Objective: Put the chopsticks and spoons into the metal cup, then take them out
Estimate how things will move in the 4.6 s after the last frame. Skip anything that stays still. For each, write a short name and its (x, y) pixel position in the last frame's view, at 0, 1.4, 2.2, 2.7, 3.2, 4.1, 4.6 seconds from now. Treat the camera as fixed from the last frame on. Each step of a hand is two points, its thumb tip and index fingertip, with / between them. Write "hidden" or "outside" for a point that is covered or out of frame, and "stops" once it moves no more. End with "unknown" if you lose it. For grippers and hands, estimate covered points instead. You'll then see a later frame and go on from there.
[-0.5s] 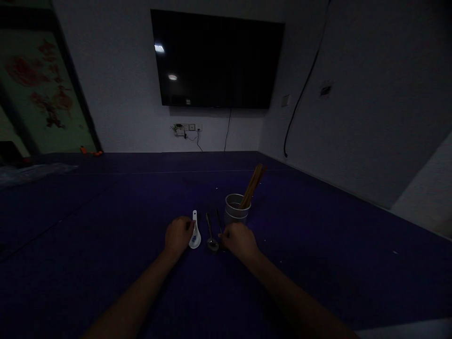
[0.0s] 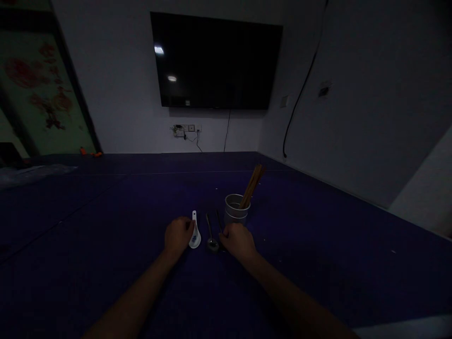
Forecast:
slim metal spoon: (220, 228) (207, 218) (221, 235) (263, 215) (256, 199) (253, 201) hidden
left hand: (193, 223)/(192, 228) (212, 220)/(211, 227) (210, 234)/(220, 231) (206, 225)/(209, 214) (208, 227)/(211, 223) (208, 226)/(210, 227) (208, 227)/(211, 228)
right hand: (222, 234)/(224, 240) (214, 234)/(216, 236) (224, 234)/(216, 220) (261, 215)/(256, 214) (254, 200)/(249, 203) (251, 199)/(248, 206) (250, 200)/(251, 201)

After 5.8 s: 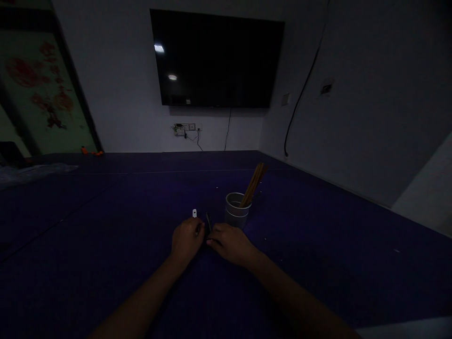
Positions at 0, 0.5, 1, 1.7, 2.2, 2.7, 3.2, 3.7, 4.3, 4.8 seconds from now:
white ceramic spoon: (194, 215) (194, 215) (194, 215) (194, 215) (194, 215) (194, 215) (194, 215) (194, 215) (194, 215) (196, 225)
shiny metal spoon: (210, 230) (210, 232) (214, 228) (211, 229) (211, 225) (208, 218) (221, 224) (248, 200) (248, 203) hidden
left hand: (202, 225)/(202, 230) (203, 226)/(203, 229) (204, 227)/(206, 229) (207, 226)/(206, 232) (210, 224)/(213, 224) (206, 221)/(207, 222) (211, 230)/(218, 223) (202, 220)/(204, 207) (201, 220)/(203, 211) (198, 223)/(195, 213)
right hand: (208, 243)/(207, 243) (208, 250)/(208, 242) (210, 249)/(210, 243) (215, 237)/(210, 240) (215, 232)/(209, 235) (215, 231)/(206, 230) (227, 227)/(219, 224) (255, 200)/(250, 197) (244, 202)/(242, 199) (246, 201)/(253, 190)

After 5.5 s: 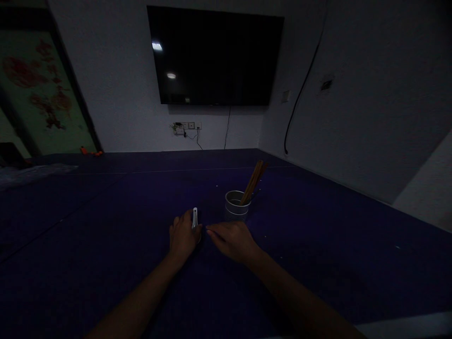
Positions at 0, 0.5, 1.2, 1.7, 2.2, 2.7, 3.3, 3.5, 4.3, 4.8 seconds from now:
white ceramic spoon: (195, 221) (196, 221) (200, 222) (218, 222) (243, 200) stops
left hand: (199, 225)/(193, 213) (198, 226)/(194, 212) (194, 224)/(194, 212) (210, 227)/(217, 223) (205, 222)/(210, 216) (206, 224)/(212, 221) stops
right hand: (210, 234)/(205, 232) (211, 232)/(208, 233) (210, 232)/(208, 233) (220, 218)/(214, 211) (250, 205)/(242, 200) (239, 204)/(232, 200) (234, 205)/(232, 201) (235, 205)/(235, 202) (237, 205)/(238, 195) (253, 193)/(257, 183)

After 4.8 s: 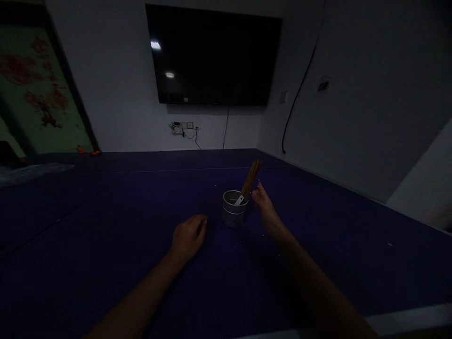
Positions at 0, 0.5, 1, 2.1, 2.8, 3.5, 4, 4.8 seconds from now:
white ceramic spoon: (239, 202) (239, 202) (252, 193) hidden (294, 193) stops
metal cup: (234, 209) (234, 208) (245, 199) hidden (286, 200) stops
bunch of wooden chopsticks: (250, 180) (250, 180) (267, 173) hidden (314, 177) stops
left hand: (205, 223)/(209, 220) (205, 223)/(209, 221) (204, 224)/(209, 222) (205, 224)/(208, 224) (208, 226)/(209, 227) (207, 228)/(210, 228) stops
right hand: (250, 193)/(255, 182) (229, 220)/(233, 200) (238, 206)/(247, 193) unknown

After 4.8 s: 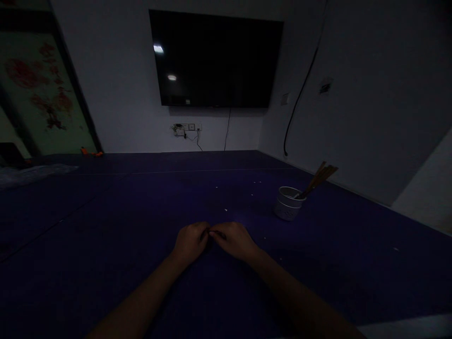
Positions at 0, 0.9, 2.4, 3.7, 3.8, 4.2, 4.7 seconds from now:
white ceramic spoon: (296, 196) hidden (211, 215) (203, 214) stops
metal cup: (289, 203) (289, 203) (210, 217) (199, 217) (198, 217) (199, 218) (200, 223)
bunch of wooden chopsticks: (316, 181) (316, 181) (210, 192) (197, 192) stops
left hand: (207, 232)/(211, 234) (207, 232)/(212, 232) (216, 229)/(206, 205) (208, 220)/(198, 207) (208, 219)/(197, 206) (208, 219)/(197, 206) (209, 214)/(189, 187)
right hand: (212, 234)/(209, 237) (294, 191)/(345, 195) (209, 232)/(213, 207) (207, 236)/(210, 208) stops

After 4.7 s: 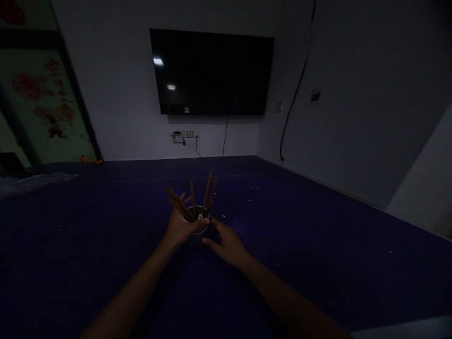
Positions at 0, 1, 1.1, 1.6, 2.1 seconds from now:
left hand: (206, 221)/(187, 194) (213, 219)/(211, 209) (213, 218)/(211, 211) (215, 218)/(208, 213) (214, 208)/(205, 205)
right hand: (204, 242)/(207, 215) (203, 243)/(205, 217) (203, 244)/(205, 217) (198, 243)/(205, 214) (192, 240)/(201, 210)

